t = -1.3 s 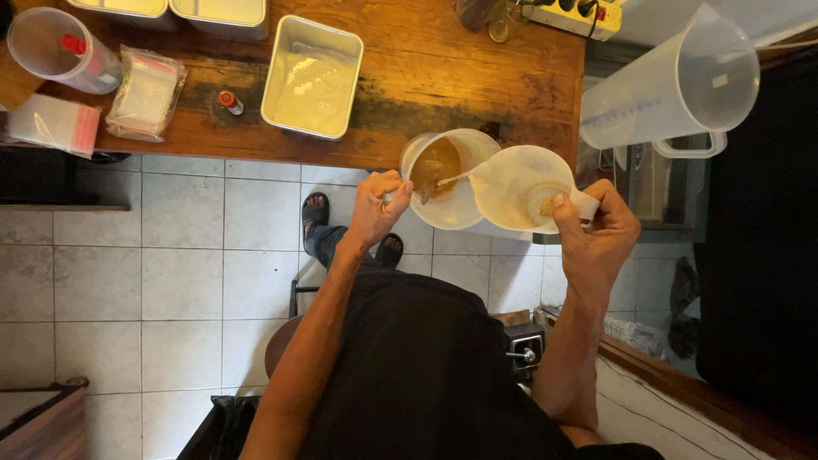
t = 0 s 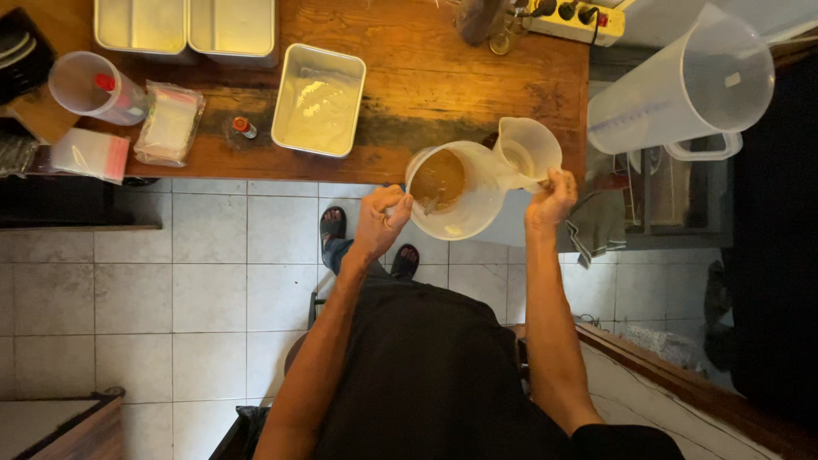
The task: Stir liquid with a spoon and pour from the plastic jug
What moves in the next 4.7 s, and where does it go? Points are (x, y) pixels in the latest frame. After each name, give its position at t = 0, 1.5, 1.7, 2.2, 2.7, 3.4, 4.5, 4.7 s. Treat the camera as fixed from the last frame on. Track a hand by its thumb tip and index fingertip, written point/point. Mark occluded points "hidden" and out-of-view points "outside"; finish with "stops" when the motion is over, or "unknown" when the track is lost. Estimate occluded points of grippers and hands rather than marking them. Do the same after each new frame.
metal spoon: (450, 199) (434, 211) hidden hidden hidden hidden (427, 195) (427, 201)
right hand: (553, 170)/(560, 181) (438, 216)/(435, 213) (429, 216)/(427, 208) (434, 177)/(422, 175) (420, 197)/(415, 195) (444, 191)/(444, 188) (441, 198)/(443, 201) (421, 201)/(416, 199)

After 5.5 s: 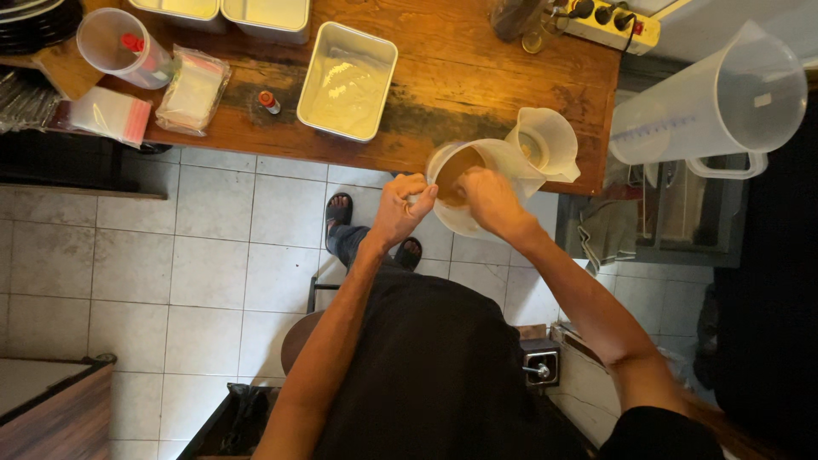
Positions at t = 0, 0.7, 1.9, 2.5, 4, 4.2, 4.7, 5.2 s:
right hand: (463, 188)/(465, 195) (468, 170)/(466, 168) (450, 184)/(444, 182) (473, 168)/(469, 168) (456, 160)/(444, 160) (474, 169)/(468, 167) (446, 170)/(436, 166) (471, 178)/(470, 182)

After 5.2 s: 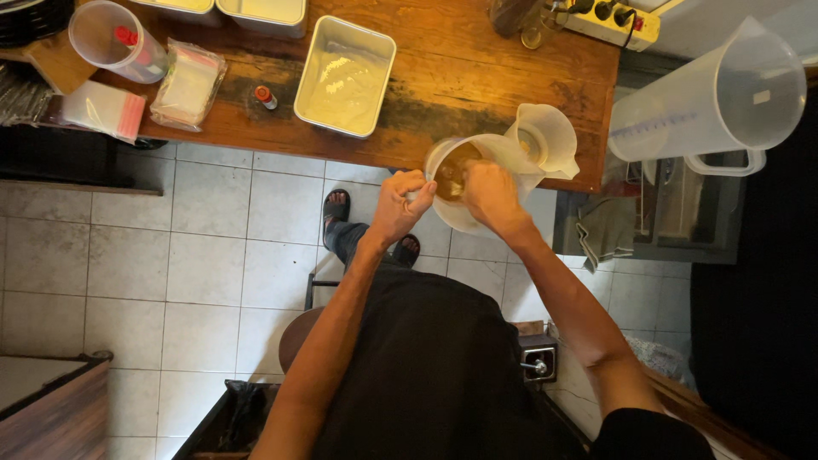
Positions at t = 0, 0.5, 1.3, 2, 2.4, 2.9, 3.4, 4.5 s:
small translucent plastic jug: (543, 138) (543, 138) (543, 138) (548, 142) (596, 162) (592, 172) (575, 166) (573, 164)
metal spoon: (458, 187) (457, 188) (482, 178) stops
right hand: (470, 175)/(469, 178) (465, 163)/(456, 154) (581, 163)/(585, 146) (570, 165)/(563, 175) (637, 181)/(636, 201) (645, 177)/(661, 207) (625, 165)/(641, 198) (621, 160)/(638, 195)

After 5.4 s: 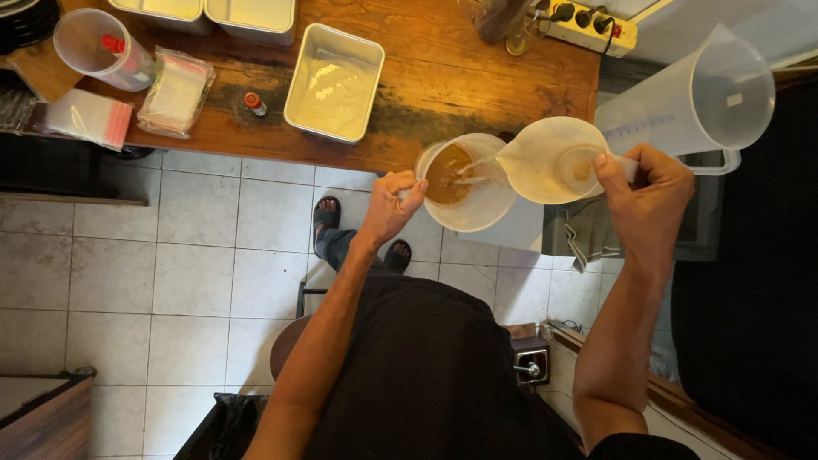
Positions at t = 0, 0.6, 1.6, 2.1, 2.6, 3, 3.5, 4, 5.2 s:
small translucent plastic jug: (556, 160) (557, 158) (555, 157) (556, 156) (555, 155) (554, 155) (555, 152) (556, 144) (533, 145)
right hand: (601, 155)/(622, 191) (600, 154)/(621, 187) (599, 152)/(623, 187) (600, 150)/(623, 185) (599, 151)/(621, 184) (597, 151)/(620, 183) (601, 149)/(622, 181) (599, 152)/(598, 173) (544, 160)/(539, 148)

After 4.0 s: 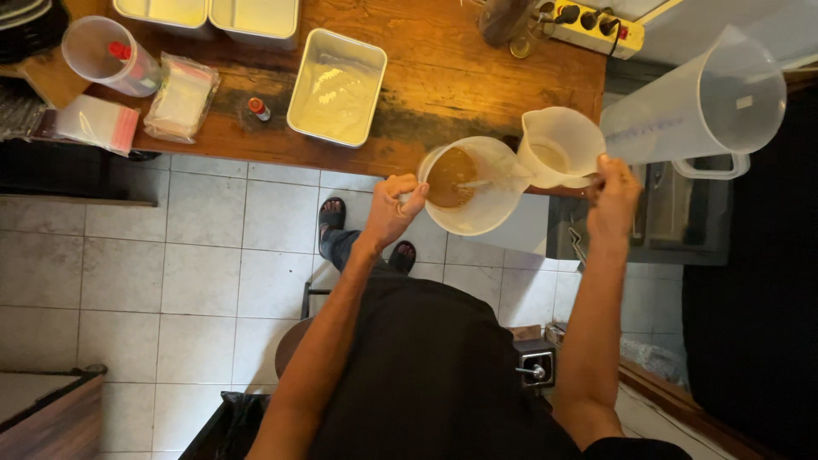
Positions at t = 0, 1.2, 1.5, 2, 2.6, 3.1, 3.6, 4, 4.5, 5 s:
small translucent plastic jug: (560, 148) (537, 148) stops
metal spoon: (474, 184) (474, 184) (462, 183) (445, 182) (444, 172) (440, 189) (451, 171) (437, 197) (456, 172) (445, 193)
right hand: (604, 156)/(603, 177) (547, 166)/(542, 153) (471, 192)/(470, 194) (469, 186)/(470, 192) (468, 171)/(465, 175) (439, 188)/(443, 189) (457, 170)/(458, 177) (432, 198)/(432, 201) (464, 185)/(465, 192) (447, 178)/(442, 179)

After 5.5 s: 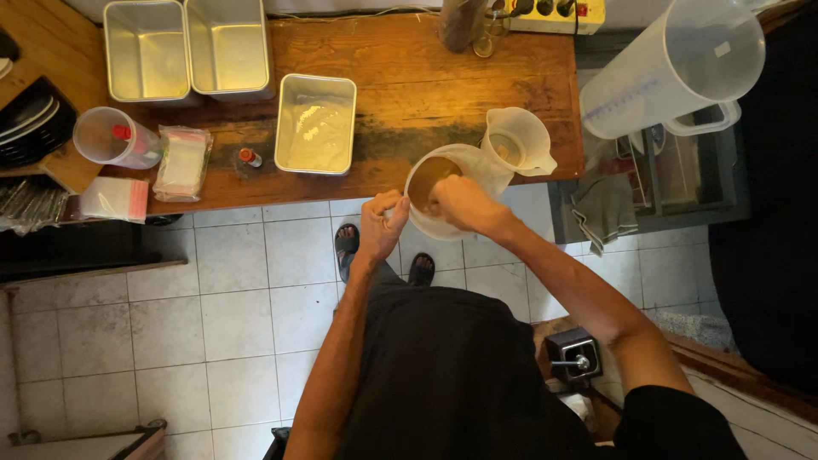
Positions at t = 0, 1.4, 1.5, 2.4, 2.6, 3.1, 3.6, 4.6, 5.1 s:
metal spoon: (433, 206) (434, 204) (434, 203) hidden hidden (432, 208) (430, 203) (435, 189) (425, 204)
right hand: (443, 208)/(442, 209) (454, 193)/(453, 200) (451, 200)/(453, 205) (447, 214)/(449, 211) (420, 203)/(415, 205) (457, 200)/(454, 203) (437, 188)/(426, 182) (453, 185)/(451, 191) (424, 197)/(421, 196)

